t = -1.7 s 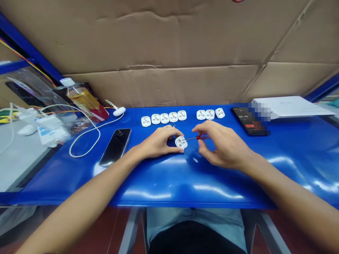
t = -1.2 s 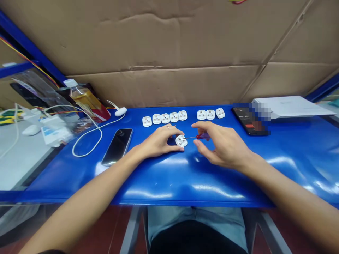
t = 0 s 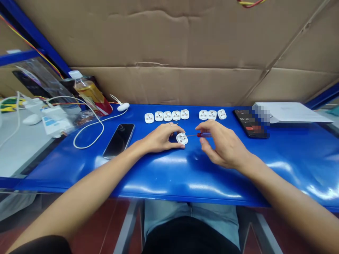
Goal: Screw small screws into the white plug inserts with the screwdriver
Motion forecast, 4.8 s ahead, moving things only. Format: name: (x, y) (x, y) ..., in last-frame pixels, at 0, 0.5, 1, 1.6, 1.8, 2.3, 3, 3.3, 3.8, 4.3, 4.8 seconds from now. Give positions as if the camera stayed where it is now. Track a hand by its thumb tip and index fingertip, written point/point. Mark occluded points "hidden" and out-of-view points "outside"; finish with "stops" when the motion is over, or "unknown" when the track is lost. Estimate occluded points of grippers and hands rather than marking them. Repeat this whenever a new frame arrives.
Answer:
left hand: (186, 148)/(186, 135) (186, 149)/(186, 136) (185, 137)/(187, 129) (175, 127)/(179, 124) (174, 122)/(179, 120) (183, 150)/(188, 135) (183, 147)/(186, 135) (183, 147)/(187, 135) stops
right hand: (201, 138)/(195, 131) (197, 140)/(194, 138) (202, 136)/(196, 133) (202, 135)/(196, 132) (204, 135)/(197, 131) (203, 136)/(198, 134) (200, 133)/(199, 132) (198, 135)/(197, 133) (198, 139)/(196, 134) (200, 139)/(198, 134) (201, 137)/(201, 135)

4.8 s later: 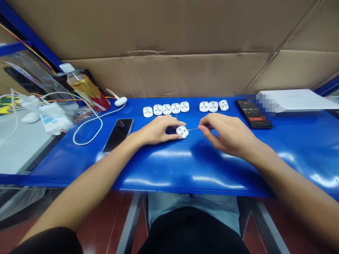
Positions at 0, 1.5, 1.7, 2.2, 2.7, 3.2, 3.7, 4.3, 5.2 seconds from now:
right hand: (202, 129)/(201, 128) (202, 127)/(200, 121) (204, 129)/(198, 122) (202, 127)/(200, 121) (203, 129)/(199, 126) stops

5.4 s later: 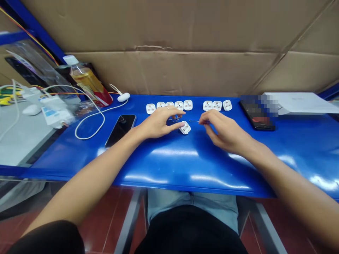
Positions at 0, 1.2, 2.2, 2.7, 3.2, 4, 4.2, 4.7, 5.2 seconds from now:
red-handled screwdriver: (202, 122) (199, 121) (199, 130) (200, 130) (201, 130) (204, 128) stops
left hand: (185, 126)/(187, 116) (176, 113)/(181, 107) (186, 134)/(191, 122) (187, 135)/(190, 122) (189, 136)/(192, 124) (188, 135)/(191, 124) stops
right hand: (208, 126)/(200, 126) (208, 128)/(196, 127) (205, 137)/(196, 133) (201, 133)/(198, 132) (202, 130)/(200, 126) stops

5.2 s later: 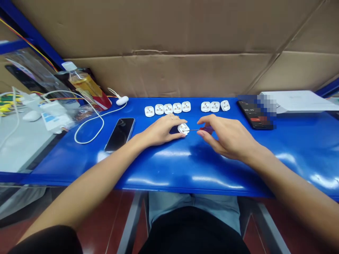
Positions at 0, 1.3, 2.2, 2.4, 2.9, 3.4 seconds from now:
red-handled screwdriver: (202, 130) (202, 130) (201, 129) (203, 129) (204, 126) (206, 121)
white plug insert: (183, 129) (183, 129) (183, 128) (183, 129) (184, 129) (196, 106)
left hand: (185, 136)/(189, 124) (184, 136)/(189, 124) (185, 136)/(189, 124) (185, 136)/(188, 124) (186, 137)/(191, 121) (180, 121)/(180, 121)
right hand: (201, 132)/(198, 126) (200, 133)/(197, 126) (202, 132)/(198, 129) (202, 133)/(197, 125) (205, 129)/(199, 125) (209, 124)/(202, 120)

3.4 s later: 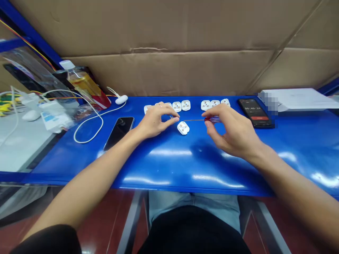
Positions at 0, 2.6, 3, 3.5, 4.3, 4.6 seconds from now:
red-handled screwdriver: (206, 120) (207, 130) (203, 133) (200, 129) stops
white plug insert: (206, 105) (209, 103) (184, 132) stops
left hand: (180, 120)/(180, 120) (212, 99)/(211, 99) (187, 127)/(184, 128) (181, 141)/(186, 126) (184, 140)/(185, 127) (185, 141)/(187, 127)
right hand: (208, 123)/(201, 119) (208, 130)/(201, 127) (201, 132)/(200, 130) (199, 131)/(200, 131) (201, 131)/(194, 123) (201, 129)/(195, 123)

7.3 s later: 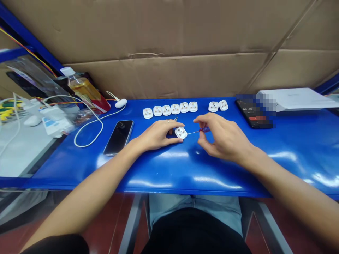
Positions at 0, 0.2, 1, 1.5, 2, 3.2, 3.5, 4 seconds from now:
right hand: (203, 130)/(194, 123) (204, 131)/(195, 131) (199, 132)/(191, 130) (198, 134)/(193, 127) (199, 131)/(197, 126) (200, 133)/(197, 125) (203, 132)/(199, 130) (202, 134)/(198, 130)

